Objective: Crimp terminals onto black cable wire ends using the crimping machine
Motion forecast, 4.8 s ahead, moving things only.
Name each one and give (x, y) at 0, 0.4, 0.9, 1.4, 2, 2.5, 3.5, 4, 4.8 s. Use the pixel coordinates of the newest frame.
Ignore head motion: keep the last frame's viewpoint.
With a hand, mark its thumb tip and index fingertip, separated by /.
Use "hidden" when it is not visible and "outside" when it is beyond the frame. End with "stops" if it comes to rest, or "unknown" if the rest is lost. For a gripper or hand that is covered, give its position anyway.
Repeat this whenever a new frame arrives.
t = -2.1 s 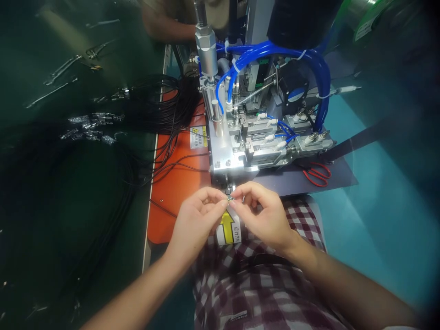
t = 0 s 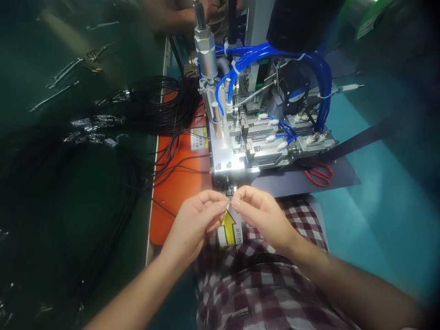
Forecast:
thin black cable with stripped wire ends: (166, 210) (166, 209) (166, 211) (167, 213) (167, 214) (168, 214) (171, 207) stops
left hand: (230, 201)/(226, 205) (226, 200)/(224, 209) (228, 202)/(225, 213) (233, 204)/(232, 215) (234, 203)/(230, 213) (235, 204)/(231, 214) (234, 202)/(237, 200) (222, 197)/(233, 189) (220, 198)/(233, 188)
right hand: (230, 200)/(238, 208) (229, 201)/(236, 210) (231, 201)/(234, 207) (234, 199)/(240, 210) (235, 202)/(238, 208) (236, 203)/(239, 210) (245, 188)/(251, 200) (240, 182)/(245, 192) (241, 184)/(243, 192)

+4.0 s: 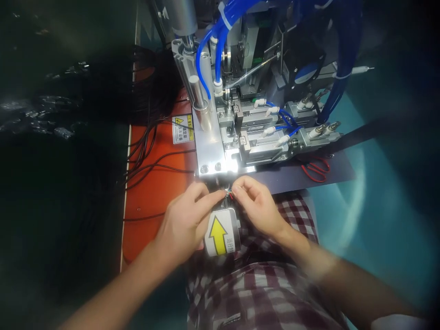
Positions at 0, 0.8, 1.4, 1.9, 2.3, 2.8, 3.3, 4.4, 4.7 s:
right hand: (232, 186)/(238, 198) (233, 187)/(236, 197) (233, 187)/(236, 197) (233, 188)/(234, 196) (231, 187)/(235, 197) (231, 191)/(234, 196) stops

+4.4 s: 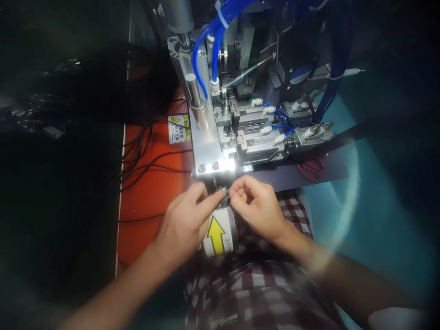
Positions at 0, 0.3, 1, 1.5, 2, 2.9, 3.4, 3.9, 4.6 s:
right hand: (231, 194)/(232, 198) (232, 192)/(233, 196) (231, 191)/(230, 194) (232, 186)/(232, 191) (231, 192)/(228, 195) (233, 189)/(232, 193) (238, 189)/(236, 189) (231, 193)/(228, 191) (231, 189)/(231, 195)

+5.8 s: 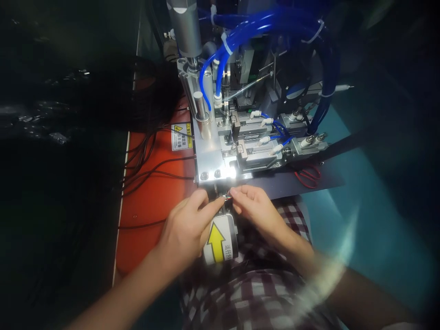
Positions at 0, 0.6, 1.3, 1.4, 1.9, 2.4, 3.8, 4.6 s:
thin black cable with stripped wire ends: (142, 225) (142, 226) (143, 227) (144, 227) (140, 228) (139, 229) (122, 231) hidden
left hand: (211, 209)/(224, 199) (212, 209)/(224, 199) (210, 209)/(221, 201) (211, 209)/(220, 201) (207, 209)/(219, 200) (208, 209)/(219, 200) (164, 231)/(187, 208) (123, 234)/(133, 220)
right hand: (227, 191)/(233, 203) (229, 195)/(229, 200) (232, 195)/(231, 200) (231, 195)/(231, 200) (229, 190)/(235, 205) (228, 193)/(234, 205) (252, 199)/(245, 208) (256, 281)/(262, 282)

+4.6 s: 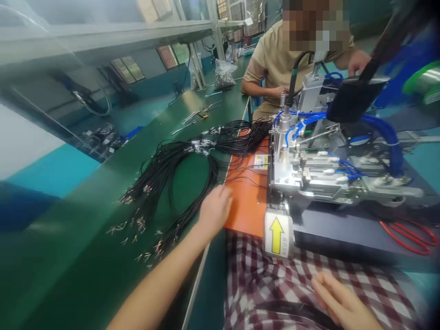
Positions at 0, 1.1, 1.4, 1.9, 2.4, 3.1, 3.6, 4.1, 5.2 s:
thin black cable with stripped wire ends: hidden (233, 197) (234, 197) (242, 199) (239, 201) (243, 196) (245, 197) (242, 194) (242, 194)
left hand: (229, 197)/(233, 194) (261, 230)/(260, 228) (263, 220)/(263, 223) (293, 210)/(294, 209) (284, 214)/(284, 215) (291, 210)/(292, 211) (294, 211)/(294, 212) (290, 207)/(286, 213) (291, 209)/(284, 213)
right hand: (309, 284)/(317, 300) (280, 239)/(279, 256) (297, 227)/(295, 227) (306, 211)/(303, 215) (295, 211)/(300, 218) (292, 210)/(296, 218) (293, 208)/(299, 219) (292, 207)/(292, 210) (291, 205)/(293, 211)

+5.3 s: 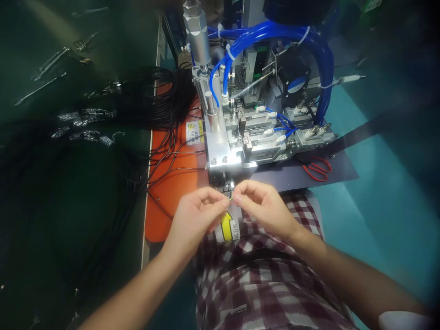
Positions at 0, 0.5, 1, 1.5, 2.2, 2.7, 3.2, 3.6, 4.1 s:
thin black cable with stripped wire ends: (160, 206) (160, 206) (160, 205) (160, 206) (161, 205) (160, 206) (162, 216) (167, 210) (166, 208)
left hand: (232, 200)/(227, 207) (229, 198)/(225, 206) (228, 198)/(224, 205) (228, 198)/(224, 205) (228, 198)/(223, 205) (228, 199)/(224, 208) (230, 197)/(230, 200) (225, 190)/(233, 188) (218, 192)/(232, 186)
right hand: (231, 196)/(235, 202) (229, 197)/(232, 202) (230, 197)/(233, 201) (229, 197)/(232, 200) (229, 196)/(233, 202) (232, 193)/(234, 201) (233, 191)/(238, 199) (235, 180)/(242, 189) (234, 179)/(240, 190)

